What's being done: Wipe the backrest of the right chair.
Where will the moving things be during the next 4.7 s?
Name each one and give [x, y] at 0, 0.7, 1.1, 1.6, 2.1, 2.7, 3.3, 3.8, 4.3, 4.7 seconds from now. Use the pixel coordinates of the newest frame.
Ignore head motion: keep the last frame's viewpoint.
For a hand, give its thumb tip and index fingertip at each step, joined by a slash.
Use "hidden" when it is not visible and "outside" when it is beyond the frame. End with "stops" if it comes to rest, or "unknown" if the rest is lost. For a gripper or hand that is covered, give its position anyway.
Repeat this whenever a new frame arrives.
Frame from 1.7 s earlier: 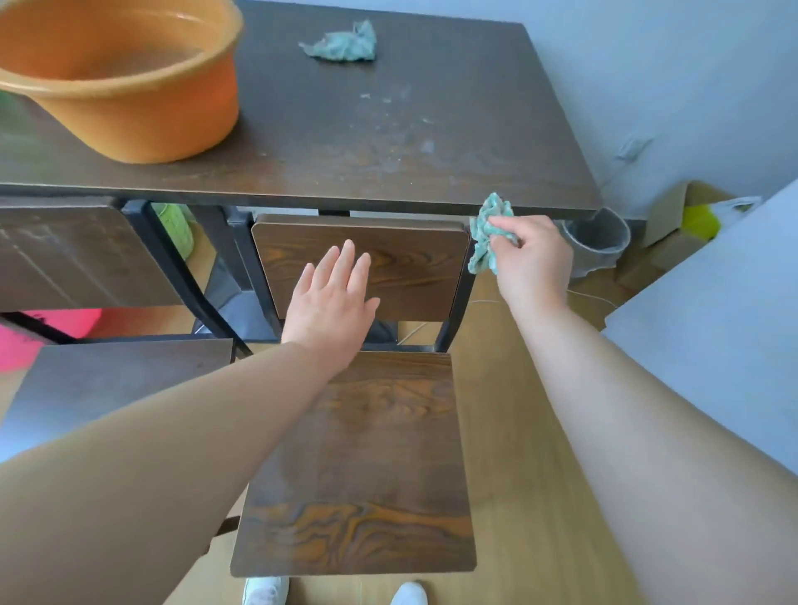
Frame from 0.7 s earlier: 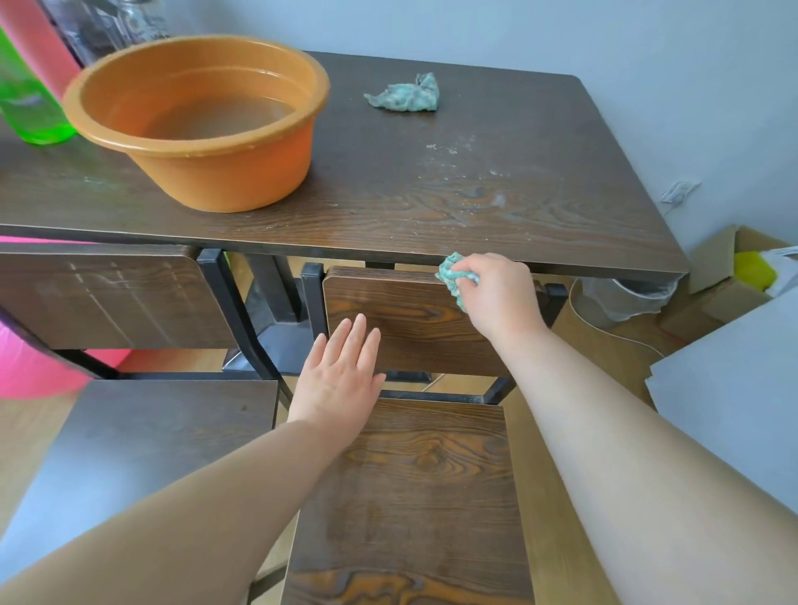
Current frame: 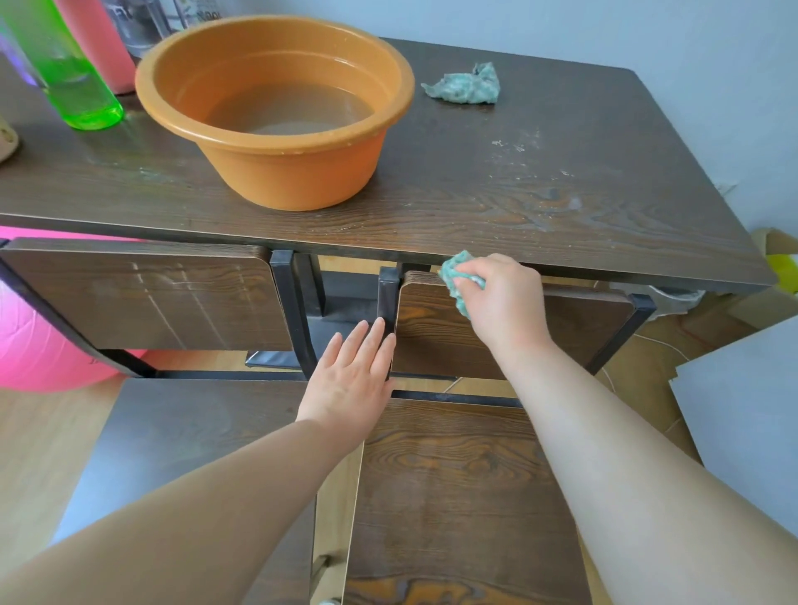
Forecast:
green and white cleaning cloth: [459, 278] [388, 270] [451, 407] [474, 475] [465, 474] [521, 458] [539, 447] [542, 438] [539, 444] [554, 436]
left hand: [395, 372]/[390, 325] [397, 394]/[394, 347] [407, 429]/[405, 382] [431, 472]/[425, 431] [425, 476]/[417, 437] [442, 470]/[432, 433] [471, 470]/[461, 433] [473, 471]/[463, 435] [467, 472]/[457, 436] [458, 470]/[449, 435]
right hand: [463, 272]/[462, 260] [390, 279]/[395, 260] [462, 396]/[458, 384] [490, 476]/[483, 459] [466, 484]/[470, 460] [528, 452]/[531, 432] [545, 457]/[552, 437] [546, 440]/[546, 437] [542, 448]/[532, 419] [560, 441]/[556, 426]

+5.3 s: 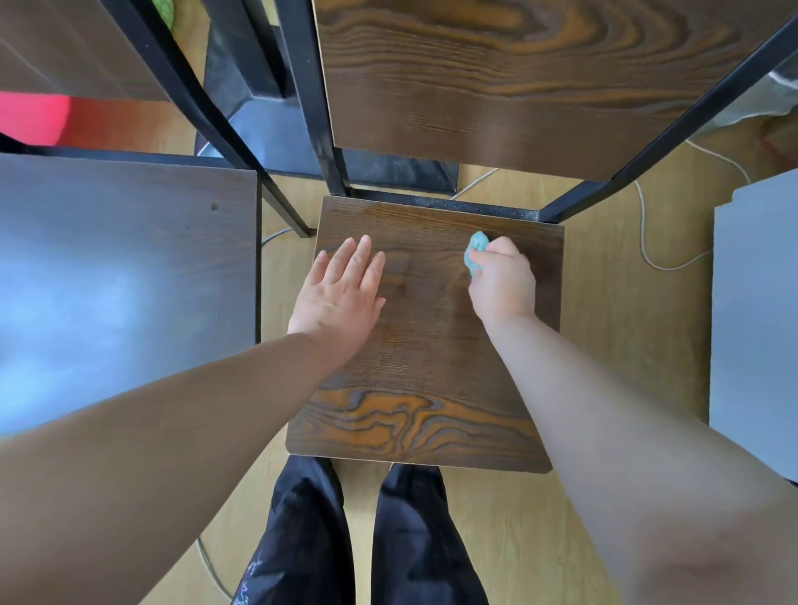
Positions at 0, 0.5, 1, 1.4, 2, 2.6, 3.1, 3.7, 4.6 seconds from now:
green and white cleaning cloth: [476, 252] [382, 332] [530, 295] [393, 316] [323, 417] [519, 425] [354, 413] [264, 439] [505, 202]
left hand: [379, 288]/[375, 242] [339, 310]/[336, 263] [333, 328]/[331, 281] [305, 342]/[301, 298] [287, 397]/[287, 350] [311, 405]/[320, 358] [277, 391]/[281, 344] [213, 383]/[201, 337] [382, 278]/[378, 231]
right hand: [472, 268]/[483, 250] [402, 352]/[380, 333] [532, 302]/[533, 298] [406, 338]/[390, 319] [335, 433]/[324, 415] [520, 445]/[520, 416] [358, 437]/[354, 407] [272, 454]/[262, 432] [515, 201]/[505, 193]

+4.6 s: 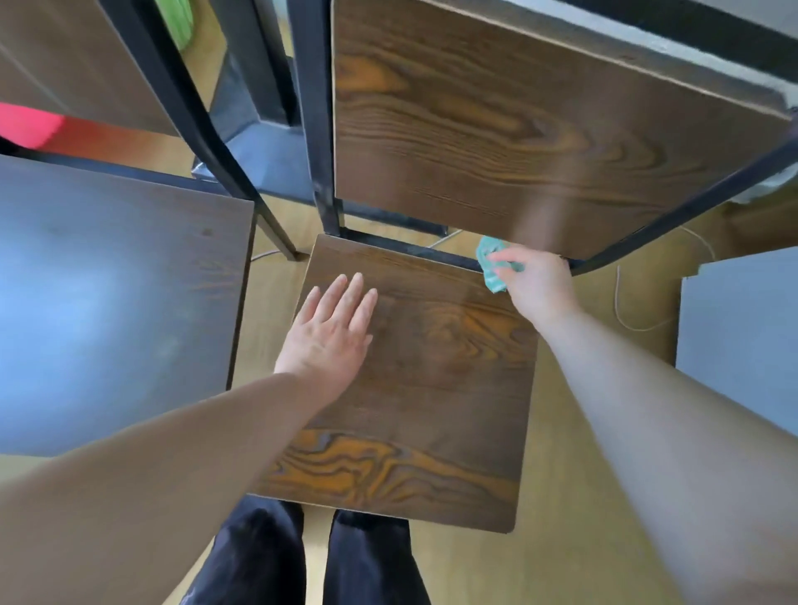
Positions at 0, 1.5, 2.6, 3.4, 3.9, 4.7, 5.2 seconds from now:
green and white cleaning cloth: [493, 263] [472, 254] [362, 233] [378, 251] [327, 271] [312, 281] [288, 383]
left hand: [367, 324]/[368, 278] [394, 297]/[390, 257] [307, 300]/[299, 263] [291, 313]/[285, 272] [270, 322]/[266, 283] [256, 356]/[253, 310] [213, 434]/[217, 383]
right hand: [502, 264]/[494, 255] [482, 255]/[474, 246] [359, 227]/[355, 223] [375, 257]/[385, 234] [331, 287]/[326, 264] [320, 289]/[316, 276] [291, 394]/[290, 375]

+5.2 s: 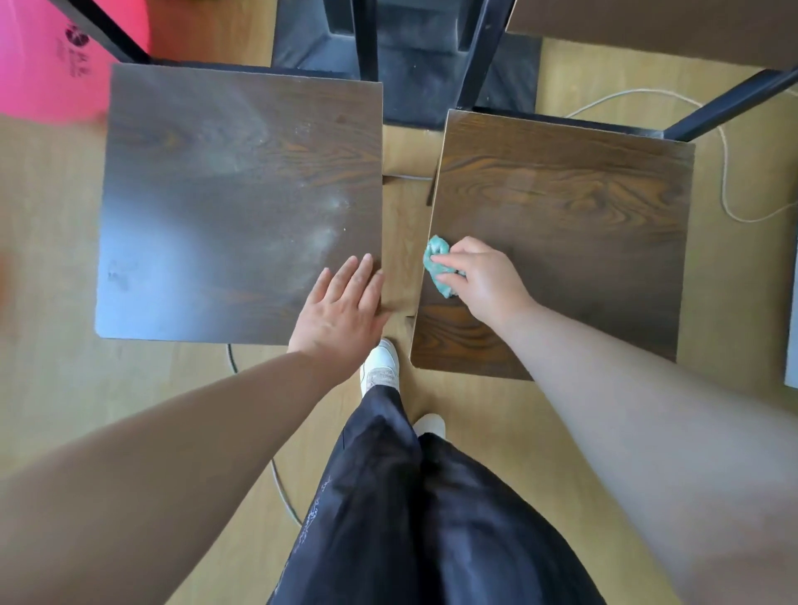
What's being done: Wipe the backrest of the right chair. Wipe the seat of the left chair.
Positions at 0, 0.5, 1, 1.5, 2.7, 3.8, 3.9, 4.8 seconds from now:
green and white cleaning cloth: [438, 264] [426, 342] [490, 358] [349, 319] [213, 217] [226, 202] [224, 196] [221, 202]
left hand: [385, 308]/[377, 264] [365, 365]/[356, 316] [376, 378]/[372, 329] [245, 311]/[242, 261] [159, 195]/[163, 209] [221, 238]/[211, 213] [226, 239]/[201, 200] [140, 161]/[143, 170]
right hand: [444, 273]/[437, 257] [430, 351]/[425, 338] [492, 369]/[490, 352] [346, 320]/[360, 300] [246, 214]/[233, 207] [240, 200]/[226, 187] [241, 198]/[230, 187] [265, 198]/[268, 171]

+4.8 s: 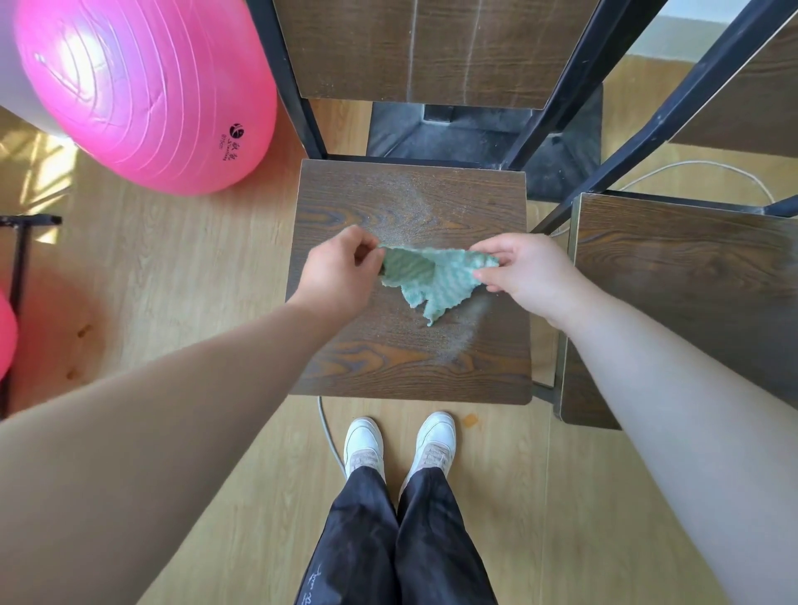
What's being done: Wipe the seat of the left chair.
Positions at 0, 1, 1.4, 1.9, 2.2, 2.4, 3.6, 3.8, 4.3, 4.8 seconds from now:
green and white cleaning cloth: [435, 277] [425, 311] [426, 296] [423, 297] [403, 294] [385, 292] [308, 174] [307, 174] [298, 233] [289, 358]
left hand: [376, 246]/[376, 252] [364, 341]/[367, 332] [363, 276]/[361, 262] [354, 306]/[347, 270] [341, 314]/[330, 274] [331, 319]/[318, 279] [268, 261]/[251, 229] [260, 263]/[244, 231] [248, 293]/[233, 262] [247, 356]/[232, 323]
right hand: [473, 274]/[469, 251] [476, 338]/[481, 330] [473, 274]/[477, 277] [464, 304]/[480, 326] [430, 291]/[431, 289] [384, 312]/[380, 306] [318, 173]/[313, 165] [315, 173]/[310, 156] [312, 232]/[294, 224] [302, 355]/[280, 347]

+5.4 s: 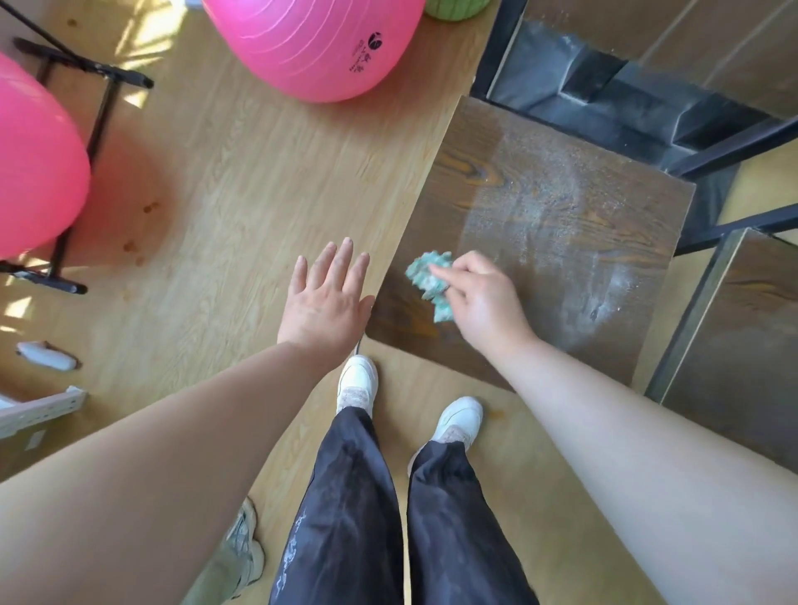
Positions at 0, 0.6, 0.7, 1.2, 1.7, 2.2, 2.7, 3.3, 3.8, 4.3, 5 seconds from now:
green and white cleaning cloth: [433, 282] [494, 117] [488, 117] [473, 123] [463, 191] [428, 332] [495, 219] [520, 130] [500, 180] [468, 309] [526, 290]
left hand: [368, 290]/[358, 248] [404, 225]/[393, 191] [401, 226]/[389, 196] [399, 222]/[390, 190] [398, 253]/[388, 225] [395, 287]/[386, 249] [418, 283]/[413, 245] [425, 229]/[417, 194] [419, 247]/[410, 213] [422, 284]/[414, 246] [438, 307]/[434, 268]
right hand: [454, 290]/[431, 269] [484, 109]/[489, 121] [481, 99]/[491, 127] [476, 124]/[487, 101] [471, 199]/[461, 184] [435, 342]/[424, 332] [510, 228]/[500, 213] [531, 124]/[530, 109] [501, 186]/[500, 174] [470, 315]/[464, 304] [527, 287]/[530, 272]

